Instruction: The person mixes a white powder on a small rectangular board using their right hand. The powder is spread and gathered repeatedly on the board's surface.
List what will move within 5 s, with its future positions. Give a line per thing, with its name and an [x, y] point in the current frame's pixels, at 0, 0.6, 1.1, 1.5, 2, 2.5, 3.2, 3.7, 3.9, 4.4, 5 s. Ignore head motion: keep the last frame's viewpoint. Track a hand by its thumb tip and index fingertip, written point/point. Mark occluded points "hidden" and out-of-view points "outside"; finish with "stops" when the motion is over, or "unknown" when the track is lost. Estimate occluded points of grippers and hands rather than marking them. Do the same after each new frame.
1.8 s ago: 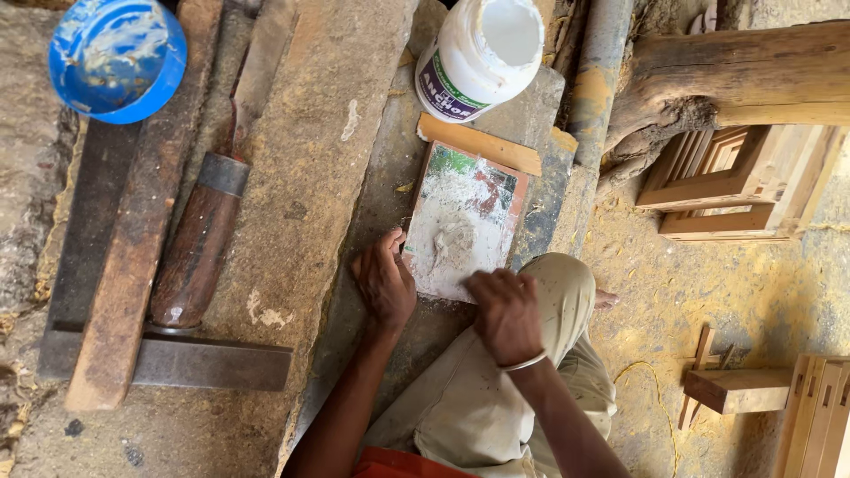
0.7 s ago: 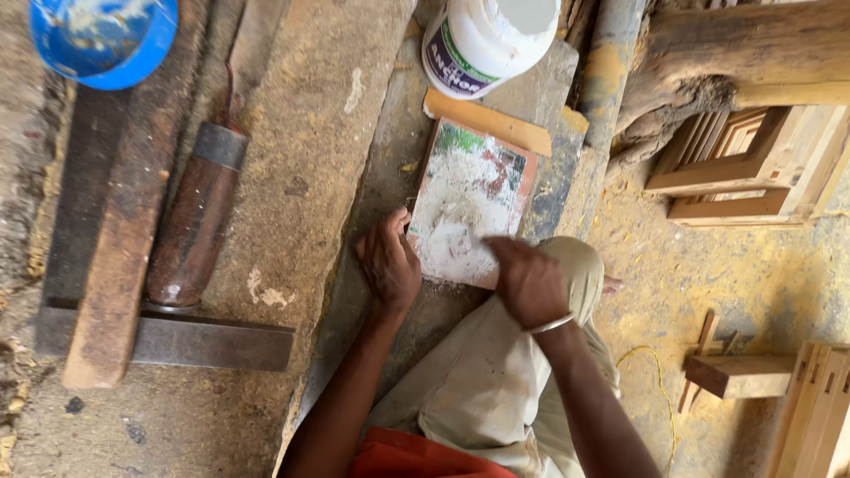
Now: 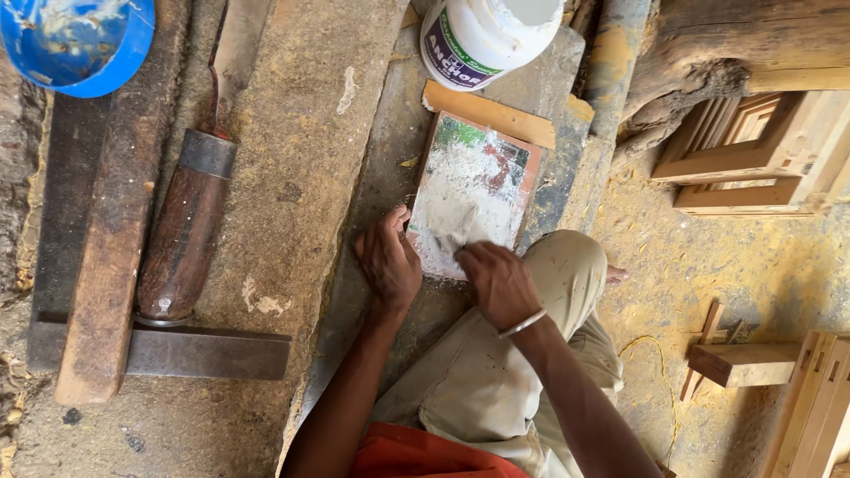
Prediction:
small flat metal scraper: [458, 250] [466, 206] [445, 248] [472, 261] [459, 240] [478, 253] [439, 220] [440, 259] [444, 281] [471, 218] [473, 275]
right hand: [474, 257]/[461, 258] [489, 215]/[472, 201] [473, 253]/[450, 252] [507, 261]/[475, 254] [450, 278]/[450, 245] [507, 265]/[480, 247] [459, 223]/[436, 212] [463, 258]/[443, 263] [461, 277]/[456, 289] [502, 222]/[472, 206] [489, 266]/[465, 263]

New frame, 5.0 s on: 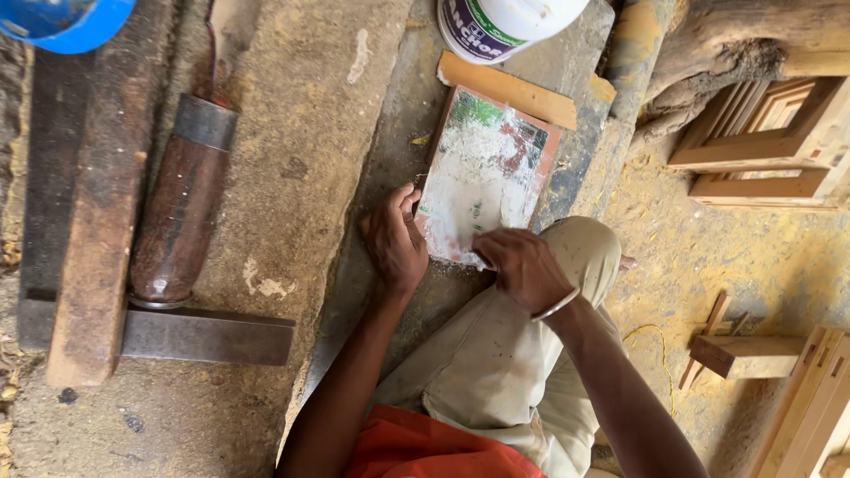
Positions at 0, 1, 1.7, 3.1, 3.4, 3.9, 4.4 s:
small flat metal scraper: [481, 255] hidden [496, 214] [492, 261] [469, 198] [447, 236] [495, 203]
right hand: [497, 247]/[473, 243] [499, 291]/[484, 260] [518, 213]/[492, 207] [511, 270]/[491, 252] [490, 211]/[466, 185] [464, 243]/[446, 236] [513, 219]/[495, 198]

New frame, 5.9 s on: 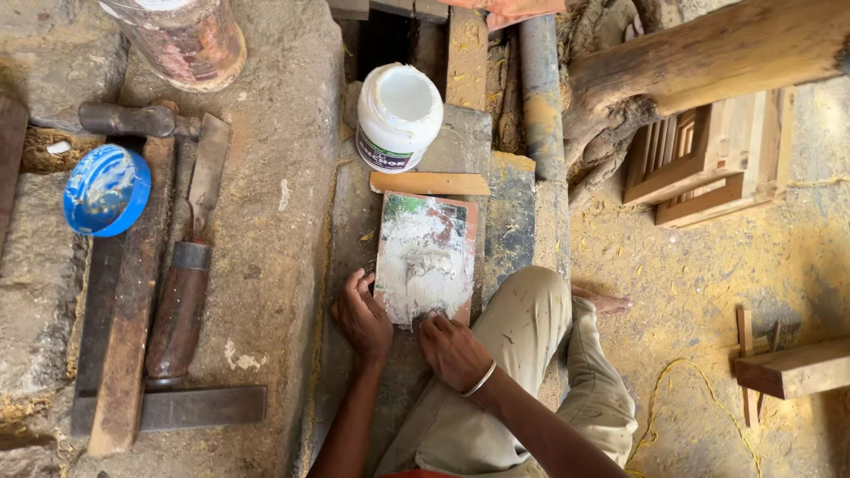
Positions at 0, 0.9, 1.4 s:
small flat metal scraper: [428, 320] [484, 277] [469, 250]
right hand: [426, 345]/[427, 333] [502, 275]/[496, 274] [492, 249]/[483, 247]

